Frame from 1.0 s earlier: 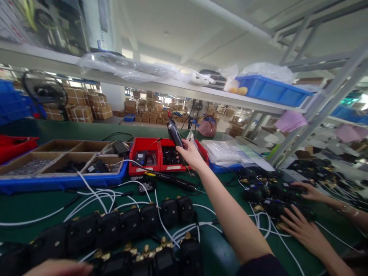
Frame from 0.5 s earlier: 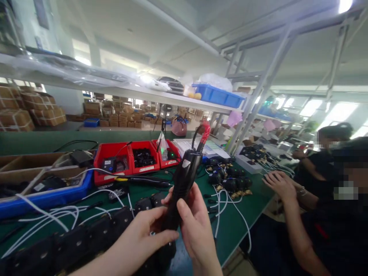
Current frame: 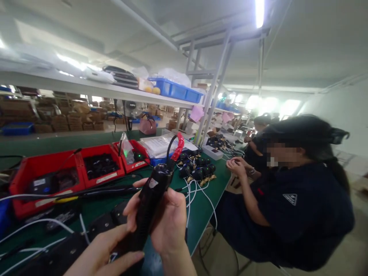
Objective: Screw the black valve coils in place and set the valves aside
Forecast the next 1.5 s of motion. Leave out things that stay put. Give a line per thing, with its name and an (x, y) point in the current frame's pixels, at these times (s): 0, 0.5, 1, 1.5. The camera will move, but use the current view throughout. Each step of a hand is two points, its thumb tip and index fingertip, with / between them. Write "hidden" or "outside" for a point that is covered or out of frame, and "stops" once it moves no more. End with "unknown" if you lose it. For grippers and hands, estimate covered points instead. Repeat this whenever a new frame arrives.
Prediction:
black electric screwdriver: (149, 205) (174, 218) (150, 204) (140, 205)
right hand: (169, 187)/(136, 187) (181, 220)/(168, 206) (156, 212)/(147, 197) (146, 211)/(138, 202)

